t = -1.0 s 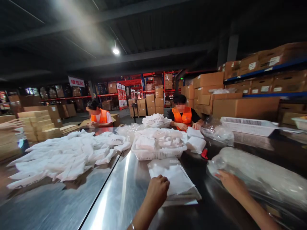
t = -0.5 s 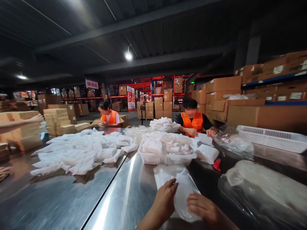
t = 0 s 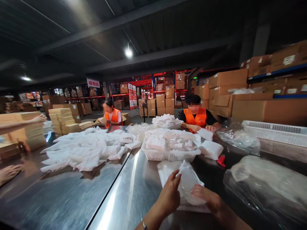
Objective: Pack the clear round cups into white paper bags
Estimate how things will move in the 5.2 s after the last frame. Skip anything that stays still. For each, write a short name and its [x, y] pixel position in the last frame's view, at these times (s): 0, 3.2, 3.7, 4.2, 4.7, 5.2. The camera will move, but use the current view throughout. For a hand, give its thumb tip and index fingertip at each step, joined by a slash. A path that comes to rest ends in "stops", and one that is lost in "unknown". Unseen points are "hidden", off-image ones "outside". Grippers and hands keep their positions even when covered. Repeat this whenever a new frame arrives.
white paper bag: [172, 176] [151, 209] [154, 223] [156, 215] [157, 214] [153, 219]
left hand: [173, 196]/[182, 173] [133, 225]/[127, 205] unknown
right hand: [202, 201]/[190, 196] outside unknown

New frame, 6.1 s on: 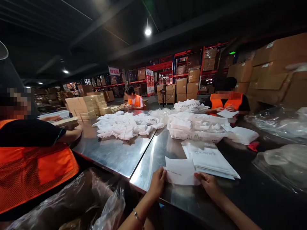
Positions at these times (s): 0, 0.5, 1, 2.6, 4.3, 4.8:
white paper bag: [181, 172] [184, 175] [183, 176] [144, 142] [139, 138] [140, 139]
white paper bag: hidden hidden hidden [239, 166] hidden [242, 158]
left hand: [165, 169]/[166, 176] [165, 167]/[168, 173] [166, 168]/[168, 163] [143, 150]/[144, 141] [141, 150]/[137, 144] [198, 156]/[196, 149]
right hand: [195, 172]/[197, 182] [197, 170]/[202, 182] [195, 170]/[201, 181] [247, 174]/[243, 170] unknown

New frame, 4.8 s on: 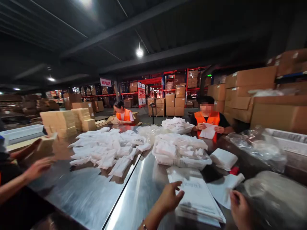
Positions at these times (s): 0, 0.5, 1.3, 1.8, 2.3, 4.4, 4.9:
white paper bag: [224, 189] [190, 189] [189, 190] [190, 186] [194, 184] [165, 222] [164, 220]
clear round cup: hidden hidden hidden hidden hidden [270, 219] [233, 195]
left hand: [181, 192]/[180, 181] [175, 188]/[170, 172] [179, 185]/[179, 183] [191, 196]/[191, 194] [187, 197]/[188, 191] outside outside
right hand: [227, 194]/[221, 195] [196, 210]/[190, 203] [198, 211]/[197, 206] [207, 196]/[201, 196] [203, 206]/[191, 198] [271, 229]/outside [244, 201]/[249, 206]

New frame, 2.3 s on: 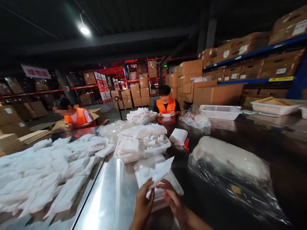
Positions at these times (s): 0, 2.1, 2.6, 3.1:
white paper bag: [157, 172] [135, 224] [133, 226] [125, 223]
clear round cup: hidden [207, 173] [186, 164] [187, 174]
left hand: [152, 189]/[153, 181] outside outside outside
right hand: [164, 193]/[155, 188] [208, 179]/[210, 182] [193, 165]/[196, 169] [193, 165]/[193, 168]

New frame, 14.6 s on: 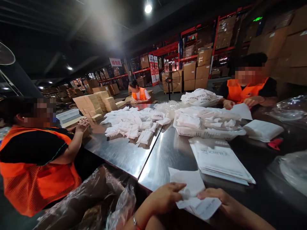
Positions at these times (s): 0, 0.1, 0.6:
left hand: [181, 206]/[189, 202] [182, 210]/[188, 206] [171, 184]/[174, 196]
right hand: [209, 197]/[197, 199] [207, 203]/[198, 205] [207, 191]/[208, 205]

